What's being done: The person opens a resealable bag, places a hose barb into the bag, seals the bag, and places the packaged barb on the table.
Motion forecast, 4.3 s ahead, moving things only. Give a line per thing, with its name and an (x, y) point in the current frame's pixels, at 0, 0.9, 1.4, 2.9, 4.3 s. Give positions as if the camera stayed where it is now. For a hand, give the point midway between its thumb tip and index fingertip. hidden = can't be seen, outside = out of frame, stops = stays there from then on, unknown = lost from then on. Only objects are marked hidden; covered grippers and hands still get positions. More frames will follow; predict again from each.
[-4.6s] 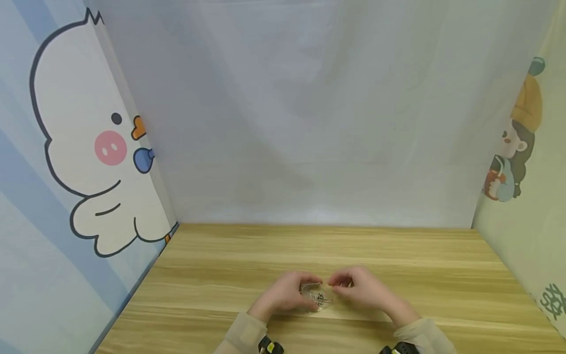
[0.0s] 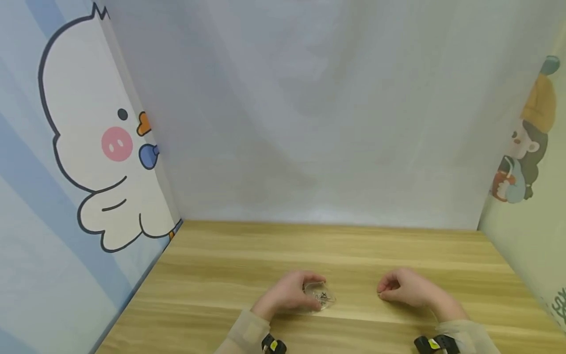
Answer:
small metal hose barb: (378, 293) hidden hidden (350, 290) (327, 298)
right hand: (371, 289) (371, 288) (371, 288) (345, 285) (323, 294)

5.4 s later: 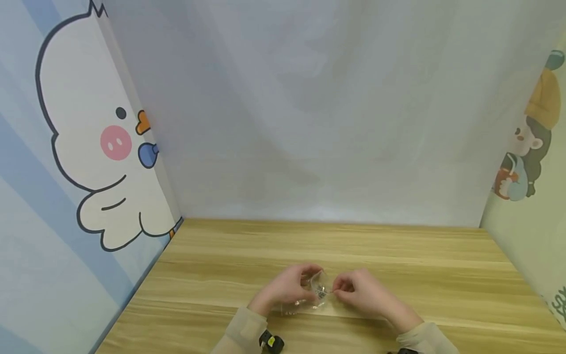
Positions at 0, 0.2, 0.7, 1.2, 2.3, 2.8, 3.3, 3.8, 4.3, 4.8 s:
clear resealable plastic bag: (314, 293) (313, 294) (312, 301) (323, 287) (331, 268) (332, 270) (332, 272) (333, 273) stops
left hand: (315, 278) (315, 277) (313, 273) (311, 261) (311, 243) (311, 245) (314, 247) (319, 248) (319, 251) (323, 254)
right hand: (327, 288) (323, 291) (329, 287) (337, 266) (345, 246) (345, 247) (341, 250) (339, 253) (336, 256) (337, 259)

